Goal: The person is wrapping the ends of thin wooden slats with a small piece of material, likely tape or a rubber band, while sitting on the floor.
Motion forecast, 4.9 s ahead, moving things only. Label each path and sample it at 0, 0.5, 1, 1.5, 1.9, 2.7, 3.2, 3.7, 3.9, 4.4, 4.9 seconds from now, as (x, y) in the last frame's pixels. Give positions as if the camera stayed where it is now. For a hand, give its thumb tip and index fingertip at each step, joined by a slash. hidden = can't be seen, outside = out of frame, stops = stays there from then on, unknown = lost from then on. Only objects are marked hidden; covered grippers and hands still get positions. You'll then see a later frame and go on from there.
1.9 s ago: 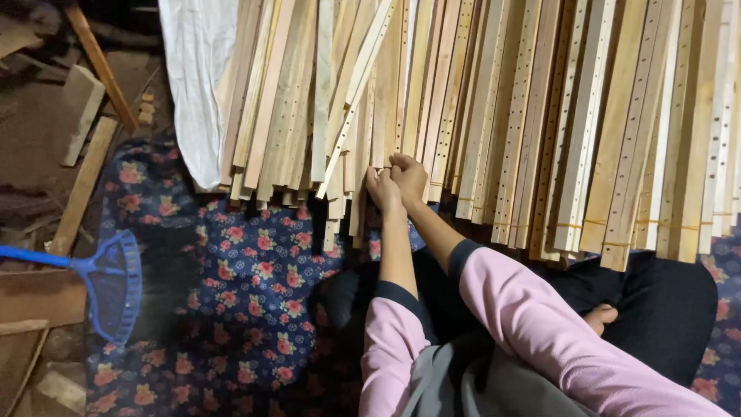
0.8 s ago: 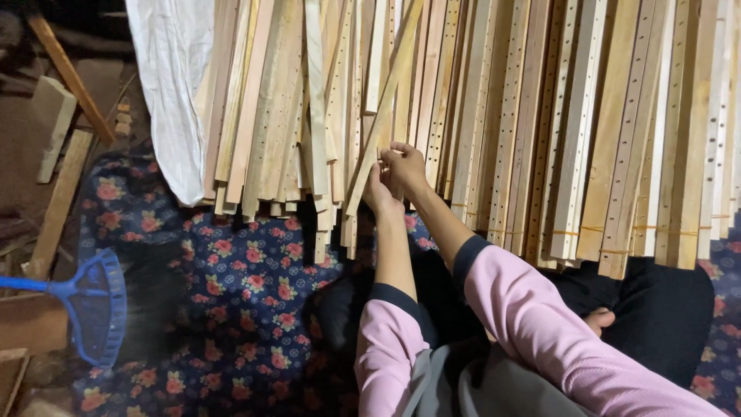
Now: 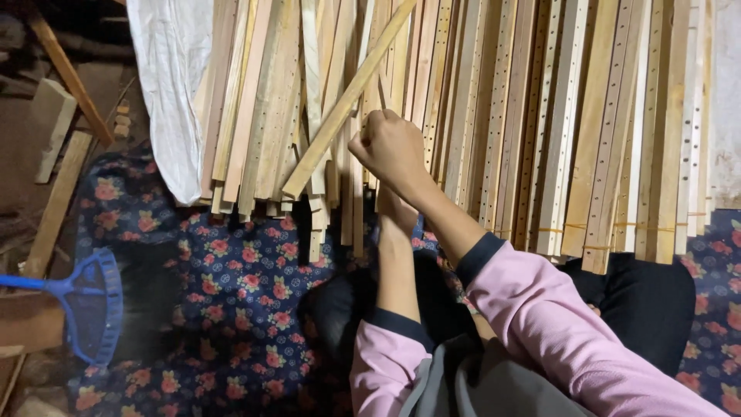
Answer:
bundle of wide wooden slats: (387, 116) (394, 130) (411, 124) (416, 169) (403, 184) (388, 316) (406, 330) (408, 330) (408, 328) (407, 329) (404, 323)
single drilled wooden slat: (350, 98) (353, 90) (386, 124) (386, 124) (386, 124) hidden hidden hidden hidden hidden hidden
left hand: (396, 171)/(395, 168) (405, 196)/(409, 189) (420, 214)/(422, 210) (431, 246)/(423, 239) (413, 274)/(411, 272) outside (425, 322)/(407, 299) (422, 319)/(411, 300) (423, 319)/(412, 302) (449, 323)/(417, 289) (486, 277)/(467, 275)
right hand: (363, 136)/(373, 132) (361, 165)/(362, 165) (429, 209)/(429, 191) (433, 286)/(428, 261) (436, 269)/(426, 254) (438, 265)/(433, 251) (453, 288)/(450, 259) (494, 261)/(500, 228) (497, 260)/(499, 229) (500, 260)/(500, 232) (508, 252)/(488, 251)

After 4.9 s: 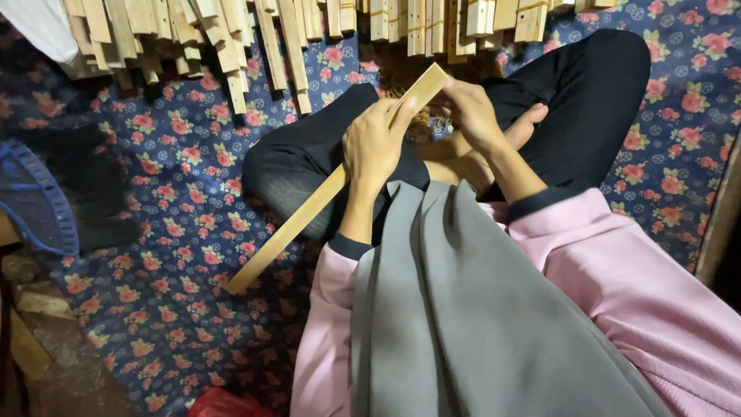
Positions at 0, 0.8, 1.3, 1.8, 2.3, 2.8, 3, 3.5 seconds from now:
bundle of wide wooden slats: (338, 178) (332, 191) (333, 190) (330, 190) (325, 192) (323, 194) (326, 194) (319, 203)
yellow rubber band: hidden (449, 97) (441, 98) (417, 125) (420, 111) (429, 124) (431, 123) (445, 138)
left hand: (411, 103)/(398, 111) (415, 113)/(404, 123) (416, 122)/(405, 132) (410, 114)/(405, 122) (408, 117)/(401, 122) (418, 131)/(408, 134) (417, 130)/(408, 135) (427, 147)/(417, 151)
right hand: (447, 80)/(427, 86) (447, 99)/(438, 95) (449, 103)/(458, 72) (431, 201)/(445, 202) (459, 128)/(444, 97) (453, 108)/(447, 93) (471, 99)/(458, 86) (451, 147)/(439, 124)

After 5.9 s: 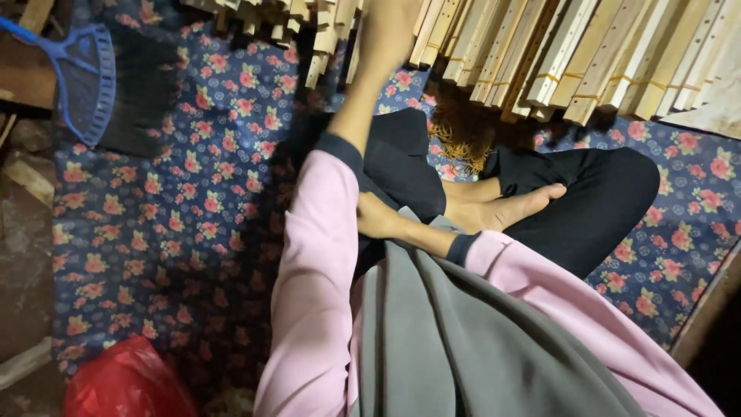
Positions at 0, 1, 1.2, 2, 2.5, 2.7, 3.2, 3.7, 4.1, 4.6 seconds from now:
bundle of wide wooden slats: hidden (361, 180) (357, 179) (350, 185) (343, 187) stops
yellow rubber band: hidden (234, 238) (231, 234) (224, 235) (223, 245) (223, 244) (222, 247) (223, 246) (222, 245) (219, 234)
yellow rubber band: hidden hidden hidden hidden hidden hidden (471, 142) (463, 146) (458, 150) (472, 136)
right hand: (339, 224)/(337, 207) (490, 112)/(500, 101) (490, 113)/(499, 103) (462, 142)/(470, 135) (472, 140)/(477, 133) (467, 141)/(475, 135) (464, 142)/(467, 139) (461, 139)/(463, 144) (477, 138)/(460, 143) (474, 138)/(475, 113)

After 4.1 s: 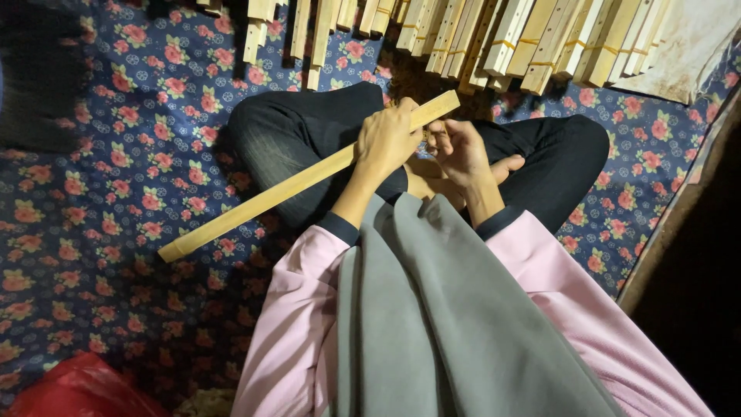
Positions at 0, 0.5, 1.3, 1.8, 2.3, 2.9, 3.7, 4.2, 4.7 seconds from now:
bundle of wide wooden slats: (311, 176) (311, 175) (317, 172) (313, 176) (302, 183) (306, 184) (276, 178) (315, 3) outside
yellow rubber band: (177, 249) (173, 237) (192, 246) (177, 224) (158, 209) (159, 208) (134, 192) hidden hidden
yellow rubber band: (434, 131) (450, 117) (438, 123) (435, 133) (443, 155) (443, 157) hidden hidden hidden
left hand: (417, 128)/(409, 117) (421, 138)/(415, 125) (419, 125)/(411, 110) (426, 152)/(418, 136) (427, 167)/(420, 151) (426, 171)/(422, 142) (400, 169)/(415, 133) (421, 133)/(431, 83) (580, 36)/outside
right hand: (454, 119)/(436, 124) (453, 119)/(452, 92) (483, 172)/(478, 189) (472, 129)/(464, 116) (442, 153)/(439, 136) (442, 175)/(439, 147) (420, 187)/(423, 165) (430, 169)/(430, 139) (546, 81)/(589, 39)

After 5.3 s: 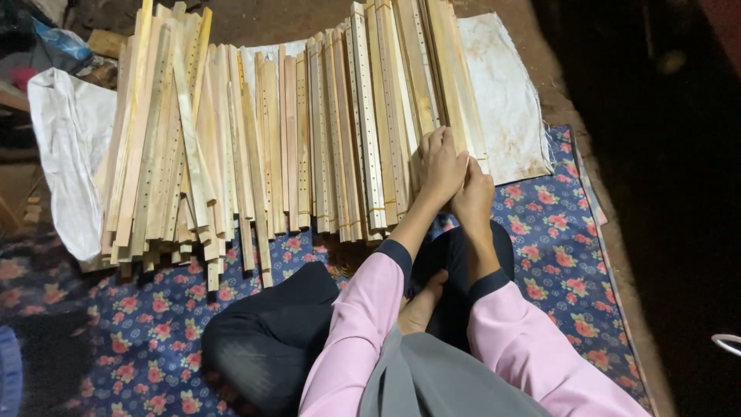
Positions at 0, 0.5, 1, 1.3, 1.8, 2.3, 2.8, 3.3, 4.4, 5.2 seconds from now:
bundle of wide wooden slats: (449, 75) (446, 80) (438, 82) (427, 116) stops
bundle of narrow wooden slats: hidden hidden hidden hidden (180, 140) (167, 149) (165, 150) (213, 191) (259, 213) (263, 221)
left hand: (466, 155)/(450, 131) (462, 157)/(452, 128) (460, 163)/(454, 138) (397, 206)/(399, 190) (255, 258)/(253, 252) (204, 232)/(195, 229) (196, 234)/(196, 231) (238, 256)/(243, 256) (275, 251)/(290, 255) (273, 281)/(280, 282)
right hand: (454, 172)/(462, 156) (450, 169)/(459, 159) (443, 182)/(463, 151) (390, 222)/(391, 202) (270, 267)/(271, 266) (211, 239)/(216, 236) (201, 241)/(211, 234) (255, 260)/(262, 249) (276, 276)/(282, 259) (264, 224)/(263, 228)

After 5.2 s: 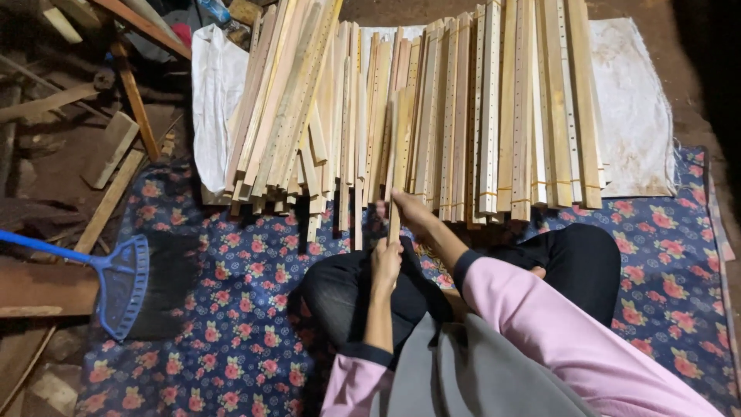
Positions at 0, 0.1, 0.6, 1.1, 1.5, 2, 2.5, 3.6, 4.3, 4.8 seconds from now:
bundle of narrow wooden slats: (397, 185) (397, 196) (350, 288) (354, 299) (362, 297) (361, 298) (361, 300) (363, 300) (359, 302) (364, 298)
left hand: (396, 244)/(400, 246) (384, 264)/(389, 263) (275, 336)/(291, 351) (403, 287)/(398, 257) (412, 281)/(408, 260) (414, 287)/(409, 265) (427, 285)/(413, 263) (456, 264)/(443, 271) stops
right hand: (395, 190)/(389, 195) (396, 177)/(388, 185) (414, 221)/(412, 214) (419, 253)/(427, 246) (449, 255)/(464, 237) (464, 250)/(469, 243) (462, 250)/(467, 245) (451, 269)/(454, 263) (477, 265)/(476, 251) (457, 269)/(451, 249)

